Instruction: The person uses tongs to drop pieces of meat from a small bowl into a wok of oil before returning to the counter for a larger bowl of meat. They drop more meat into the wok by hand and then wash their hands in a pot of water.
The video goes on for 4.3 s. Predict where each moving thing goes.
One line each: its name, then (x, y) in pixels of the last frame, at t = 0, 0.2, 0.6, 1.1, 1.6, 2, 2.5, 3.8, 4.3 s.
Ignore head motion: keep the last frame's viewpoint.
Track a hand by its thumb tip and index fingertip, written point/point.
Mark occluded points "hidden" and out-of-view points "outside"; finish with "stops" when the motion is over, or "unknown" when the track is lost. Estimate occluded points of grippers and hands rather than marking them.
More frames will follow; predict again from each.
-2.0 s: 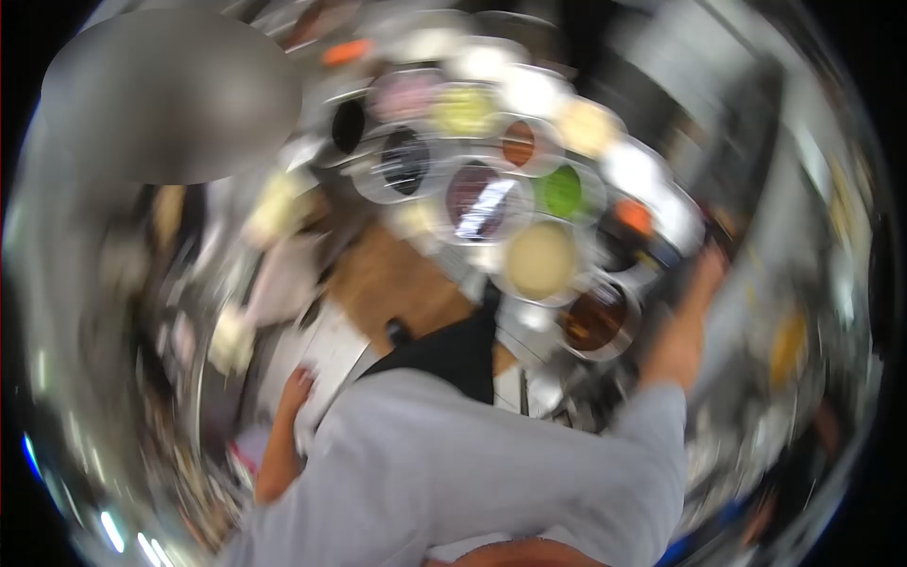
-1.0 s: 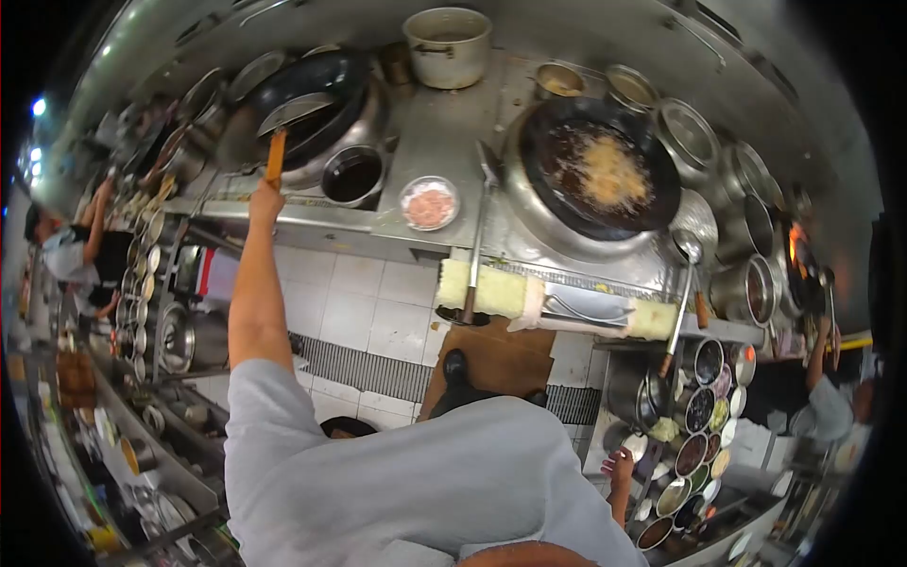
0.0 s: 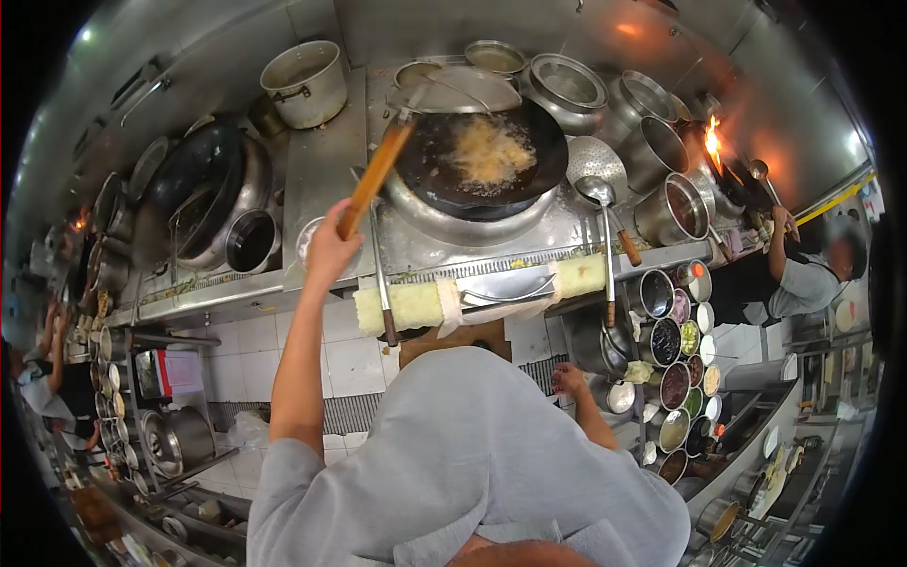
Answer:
wire mesh skimmer with wooden handle: (432, 96) (476, 140) (437, 162) (432, 173) stops
small steel bowl: (310, 241) (310, 241) (310, 241) (310, 241) (324, 242) (334, 203) (586, 234) (580, 247) (568, 235)
clump of raw pink meat pieces: (323, 249) (323, 249) (323, 249) (323, 249) (324, 246) (333, 206) (576, 233) (565, 254) (568, 235)
left hand: (360, 239)/(347, 202) (387, 238)/(384, 203) (342, 262)/(343, 227) (339, 289)/(325, 266) (306, 259)/(307, 261) (306, 226)/(305, 237) (565, 236)/(557, 241) (564, 250)/(559, 254) (553, 239)/(550, 243)
right hand: (554, 373)/(555, 365) (551, 382)/(551, 375) (557, 393)/(554, 388) (569, 339)/(568, 335) (528, 299)/(525, 292) (438, 257)/(434, 218) (583, 240)/(588, 214) (570, 265)/(563, 249) (589, 231)/(584, 220)

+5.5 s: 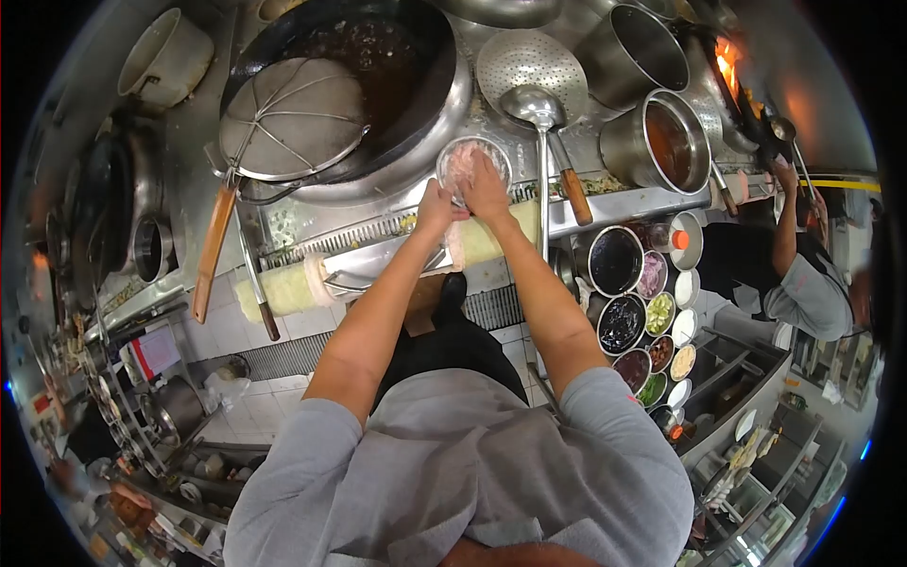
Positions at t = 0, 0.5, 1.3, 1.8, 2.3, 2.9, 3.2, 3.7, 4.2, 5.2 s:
clump of raw pink meat pieces: (465, 166) (474, 167) (469, 176) (458, 172) (474, 168) (485, 157) (464, 167) (476, 165) (453, 173) (462, 178)
right hand: (464, 179)/(479, 151) (477, 178)/(476, 150) (472, 184)/(472, 161) (464, 174)/(464, 154) (480, 180)/(486, 159) (495, 169)/(489, 148) (471, 179)/(475, 151) (495, 175)/(483, 154) (453, 183)/(458, 161) (465, 173)/(471, 176)

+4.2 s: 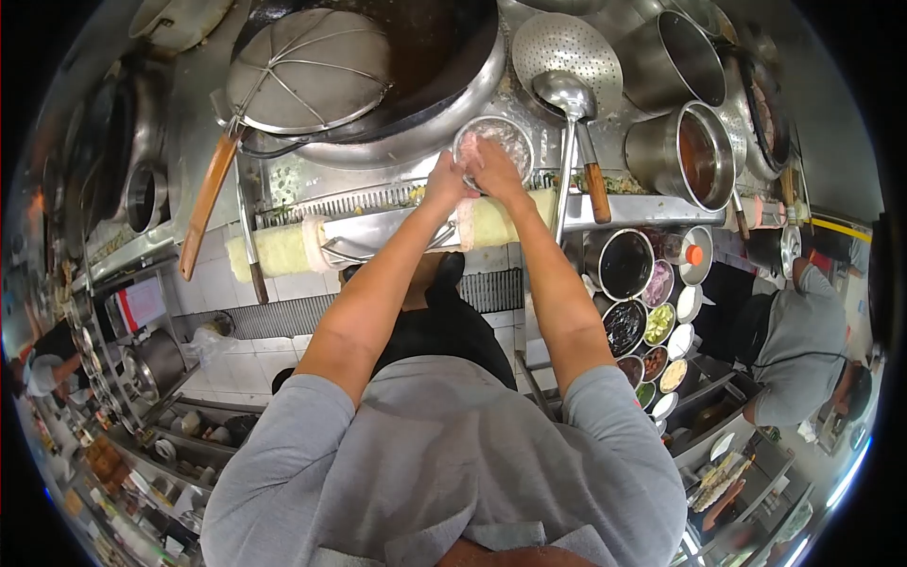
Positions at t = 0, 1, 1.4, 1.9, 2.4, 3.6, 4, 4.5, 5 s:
small steel bowl: (493, 153) (502, 161) (506, 150) (511, 149) (506, 155) stops
clump of raw pink meat pieces: (473, 149) (481, 155) (504, 146) (507, 151) (504, 150) (485, 145) (493, 152) (500, 149) (495, 144)
left hand: (462, 163)/(462, 163) (470, 164)/(469, 166) (465, 137)/(462, 134) (506, 233)/(499, 217) (469, 169)/(456, 159) (473, 166)/(468, 154) (469, 167)/(462, 163) (474, 165)/(466, 163) (474, 168)/(466, 169)
right hand: (472, 159)/(480, 137) (485, 151)/(490, 154) (516, 147)/(511, 143) (533, 170)/(525, 163) (521, 170)/(519, 157) (483, 163)/(481, 135) (505, 160)/(503, 134) (505, 166)/(511, 140) (493, 157)/(508, 131)

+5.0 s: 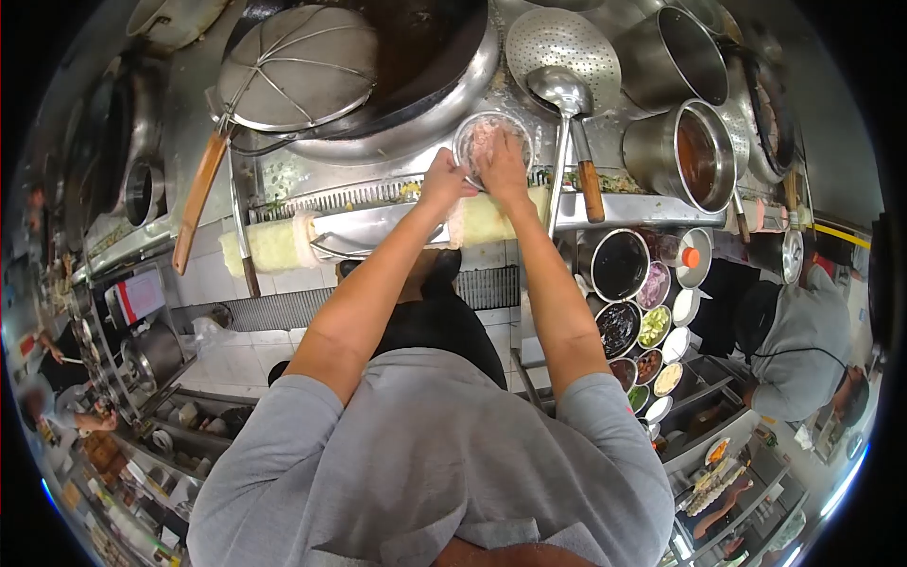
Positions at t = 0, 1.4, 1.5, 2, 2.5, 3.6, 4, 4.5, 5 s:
small steel bowl: (493, 150) (503, 187) (516, 235) (479, 449) (493, 557) hidden hidden hidden hidden
clump of raw pink meat pieces: (486, 140) (570, 231) (575, 303) (524, 499) outside outside outside (491, 528) (350, 241)
left hand: (464, 165)/(456, 166) (468, 196)/(469, 193) (476, 238)/(475, 239) (472, 438)/(471, 434) (494, 554)/(493, 550) outside (498, 555)/(500, 551) (444, 486)/(462, 472) (307, 241)/(367, 213)
right hand: (484, 154)/(500, 127) (604, 243)/(588, 205) (609, 315)/(601, 276) (532, 507)/(543, 492) outside outside outside (499, 539)/(518, 518) (369, 259)/(354, 217)

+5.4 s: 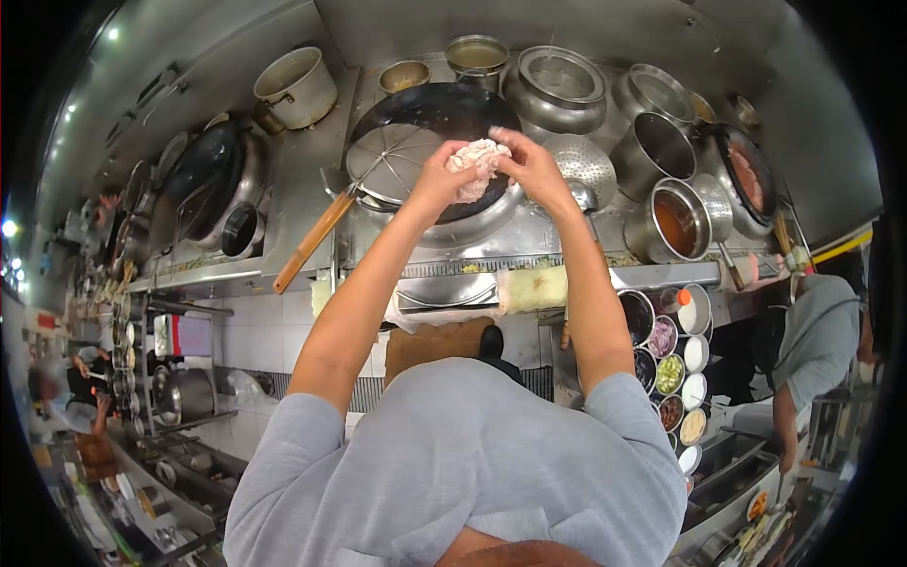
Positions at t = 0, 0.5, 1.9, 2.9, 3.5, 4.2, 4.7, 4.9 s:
clump of raw pink meat pieces: (476, 167) (412, 189) (398, 221) (394, 266) (400, 275) (371, 281) (353, 298) (352, 282)
left hand: (482, 170)/(474, 151) (409, 187)/(415, 171) (394, 212)/(401, 198) (392, 253)/(392, 239) (396, 265)/(396, 249) (365, 271)/(364, 256) (327, 289)/(344, 275) (325, 270)/(342, 257)
right hand: (499, 156)/(496, 146) (432, 151)/(420, 158) (465, 125)/(455, 118) (507, 241)/(502, 237) (518, 219)/(513, 217) (484, 127)/(486, 129) (421, 105)/(418, 99) (383, 189)/(377, 179)

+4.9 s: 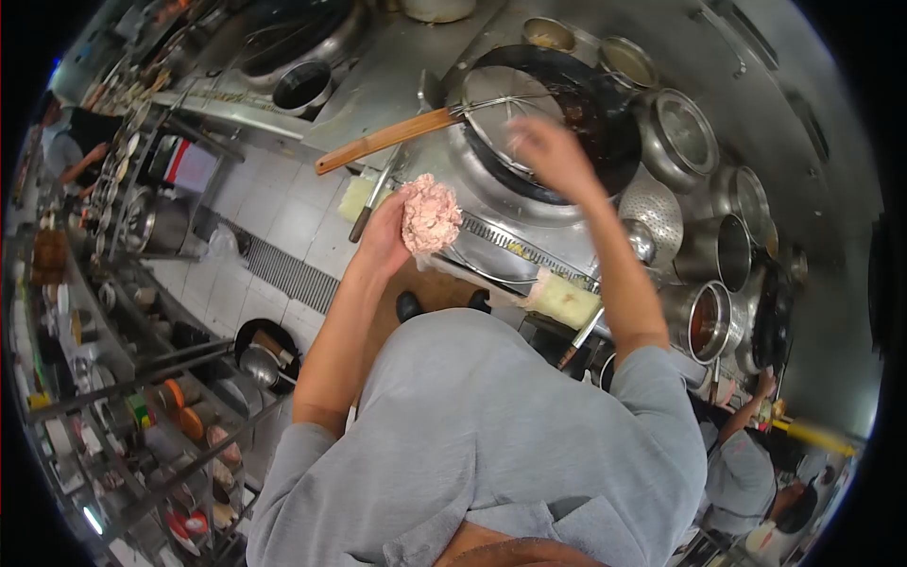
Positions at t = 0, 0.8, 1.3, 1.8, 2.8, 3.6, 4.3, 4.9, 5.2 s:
clump of raw pink meat pieces: (429, 215) (458, 190) (468, 202) (470, 209) (400, 249) (465, 192) (462, 194) (456, 184) (492, 205)
left hand: (407, 187)/(432, 183) (462, 191)/(471, 163) (477, 207)/(485, 174) (472, 205)/(483, 181) (398, 244)/(401, 219) (442, 161)/(460, 150) (460, 175)/(465, 165) (462, 166)/(467, 154) (512, 197)/(518, 185)
right hand: (517, 142)/(513, 127) (515, 156)/(510, 151) (479, 175)/(475, 156) (521, 157)/(512, 147) (583, 98)/(582, 88) (491, 178)/(483, 158) (490, 182)/(486, 164) (512, 178)/(509, 181) (530, 156)/(520, 156)

